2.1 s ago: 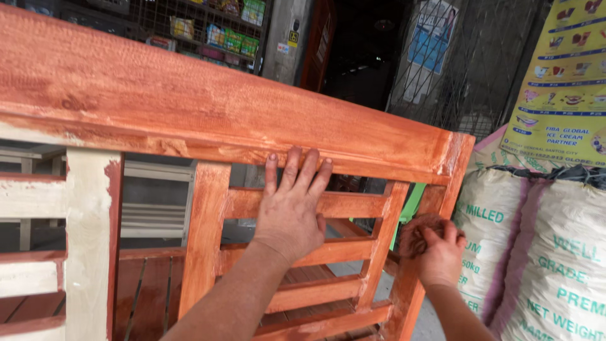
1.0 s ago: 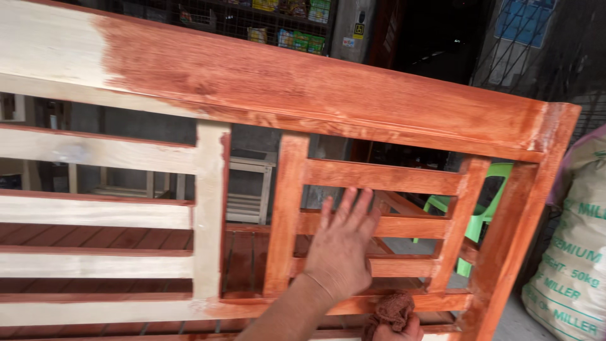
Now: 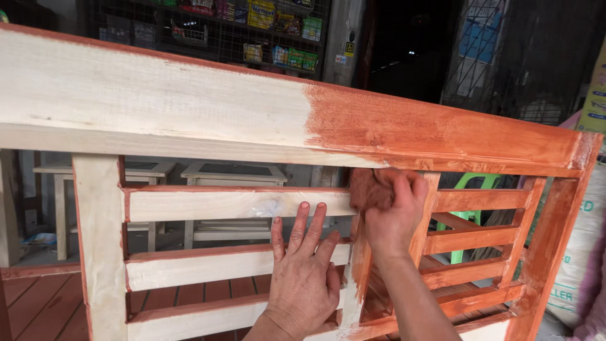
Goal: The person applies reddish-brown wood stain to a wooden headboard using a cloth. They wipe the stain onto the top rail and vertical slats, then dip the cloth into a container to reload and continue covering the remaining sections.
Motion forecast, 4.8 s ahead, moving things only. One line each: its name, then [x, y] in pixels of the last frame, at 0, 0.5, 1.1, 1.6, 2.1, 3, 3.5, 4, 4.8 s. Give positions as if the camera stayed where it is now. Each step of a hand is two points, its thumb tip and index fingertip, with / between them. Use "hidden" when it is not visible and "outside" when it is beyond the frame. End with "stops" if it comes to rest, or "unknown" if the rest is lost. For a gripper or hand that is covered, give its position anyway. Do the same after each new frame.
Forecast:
brown stain-soaked cloth: [369, 190] [390, 187] [382, 209] [392, 304] [405, 302] [440, 277] [435, 280] [387, 294] [383, 296]
left hand: [330, 270]/[334, 236] [336, 247]/[340, 215] [356, 230]/[353, 192] [354, 230]/[355, 191] [351, 231]/[354, 191] [348, 232]/[352, 190] [348, 233]/[352, 191] [345, 231]/[351, 189] [346, 227]/[353, 191]
right hand: [382, 208]/[384, 181] [392, 196]/[401, 179] [400, 222]/[397, 199] [393, 262]/[404, 270] [434, 252]/[422, 255] [429, 223]/[426, 175] [424, 224]/[423, 177] [393, 310]/[393, 270] [388, 273]/[384, 253]

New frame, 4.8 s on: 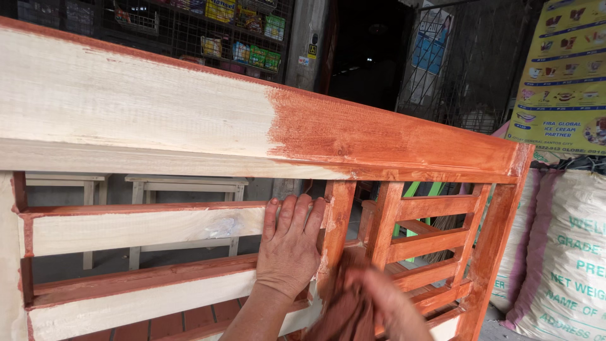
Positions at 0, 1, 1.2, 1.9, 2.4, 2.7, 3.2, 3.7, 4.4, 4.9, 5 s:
brown stain-soaked cloth: [347, 305] [359, 251] [352, 273] [359, 288] [359, 302] [356, 331] [349, 275] [354, 176] [301, 236] [282, 221] [269, 211]
left hand: [311, 238]/[317, 200] [314, 237]/[319, 199] [314, 236]/[319, 200] [312, 241]/[318, 200] [310, 240]/[318, 200] [309, 238]/[318, 199] [313, 245]/[313, 199] [308, 260]/[309, 215] [286, 254]/[281, 230] [299, 241]/[226, 183] [321, 248]/[227, 186]
right hand: [351, 281]/[347, 261] [379, 204]/[393, 189] [359, 225]/[376, 189] [363, 233]/[403, 205] [340, 318]/[384, 289] [335, 339]/[375, 308] [338, 290]/[364, 246] [339, 165]/[356, 151] [322, 200]/[322, 190] [298, 222]/[283, 203] [280, 208]/[276, 189]

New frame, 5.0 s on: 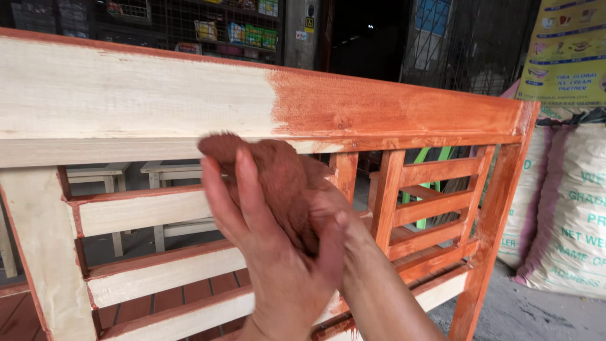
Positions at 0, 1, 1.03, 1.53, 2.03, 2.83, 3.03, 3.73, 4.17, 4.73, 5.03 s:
brown stain-soaked cloth: [279, 185] [282, 99] [290, 100] [235, 102] outside [316, 89] [342, 90] [398, 89] [392, 96] [209, 97] [94, 89]
left hand: [329, 211]/[241, 162] [291, 135]/[293, 98] [303, 136]/[311, 97] [221, 141]/[255, 117] [33, 141]/[33, 69] [325, 128]/[337, 124] [354, 124]/[364, 124] [423, 131]/[427, 123] [405, 137]/[403, 116] [196, 128]/[224, 122] [71, 120]/[107, 110]
right hand: [290, 182]/[284, 166] [379, 120]/[364, 127] [381, 120]/[365, 124] [378, 118]/[368, 127] [378, 118]/[364, 128] [402, 129]/[402, 108] [419, 120]/[416, 104] [452, 130]/[440, 117] [440, 125]/[429, 116] [371, 132]/[372, 139] [375, 135]/[377, 145]

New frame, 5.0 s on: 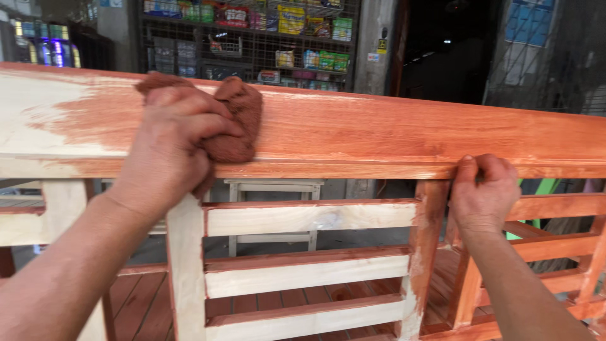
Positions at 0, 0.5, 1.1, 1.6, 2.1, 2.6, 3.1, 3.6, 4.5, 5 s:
brown stain-soaked cloth: [223, 118] [81, 143] [430, 160] [467, 151] [356, 167] [216, 176] [209, 261] [193, 240] [196, 212] [195, 331]
left hand: [204, 143]/[230, 135] [78, 180]/[105, 129] [433, 183]/[451, 173] [503, 181]/[504, 173] [332, 185]/[363, 167] [199, 194]/[221, 171] [200, 276]/[196, 230] [188, 246]/[149, 226] [183, 206]/[165, 190] outside/[167, 327]
right hand: [469, 160]/[470, 171] [471, 158]/[469, 167] [548, 151]/[516, 130] [550, 155]/[514, 139] [465, 162]/[451, 157] [464, 165]/[454, 159] [459, 165]/[452, 159] [458, 167]/[455, 161] [459, 164]/[456, 158] [465, 169]/[457, 165]

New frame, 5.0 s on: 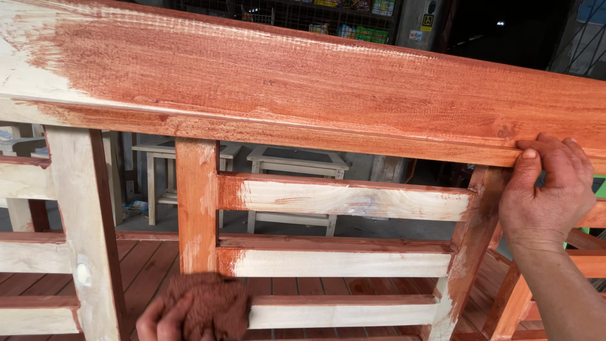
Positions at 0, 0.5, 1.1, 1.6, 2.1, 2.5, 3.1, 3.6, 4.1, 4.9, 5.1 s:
brown stain-soaked cloth: [208, 305] [203, 231] [406, 187] [280, 210] [449, 182] [390, 208] [295, 203] [463, 173] [393, 219] [224, 202] [241, 193]
left hand: [200, 320]/[181, 297] [195, 236]/[171, 214] [409, 209]/[430, 187] [273, 194]/[274, 180] [484, 232]/[501, 225] [370, 221]/[400, 212] [300, 201]/[312, 185] [495, 224]/[511, 220] [380, 203]/[401, 201] [223, 200]/[198, 175] [275, 208]/[215, 175]
right hand: [534, 159]/[524, 153] [534, 161]/[523, 153] [500, 174]/[534, 147] [414, 263]/[418, 237] [432, 278]/[423, 254] [435, 276]/[419, 244] [437, 275]/[416, 241] [434, 271]/[424, 247] [441, 272]/[421, 243] [435, 269]/[417, 240] [431, 269]/[417, 241]

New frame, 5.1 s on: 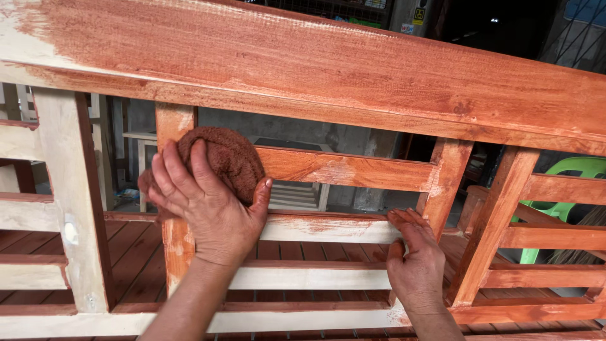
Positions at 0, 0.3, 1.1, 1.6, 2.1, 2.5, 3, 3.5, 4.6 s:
brown stain-soaked cloth: [223, 166] [178, 168] [393, 168] [214, 177] [311, 231] [296, 229] [278, 227] [412, 221] [380, 227]
left hand: [255, 182]/[197, 147] [197, 176]/[156, 139] [395, 209]/[429, 201] [204, 207]/[226, 175] [305, 264]/[335, 241] [277, 248]/[319, 241] [271, 248]/[310, 234] [431, 256]/[460, 243] [376, 265]/[412, 246]
right hand: [402, 243]/[390, 217] [400, 243]/[390, 218] [401, 242]/[395, 222] [404, 242]/[392, 217] [408, 243]/[392, 217] [410, 242]/[392, 215] [412, 258]/[398, 228] [391, 300]/[393, 278] [397, 304]/[390, 277]

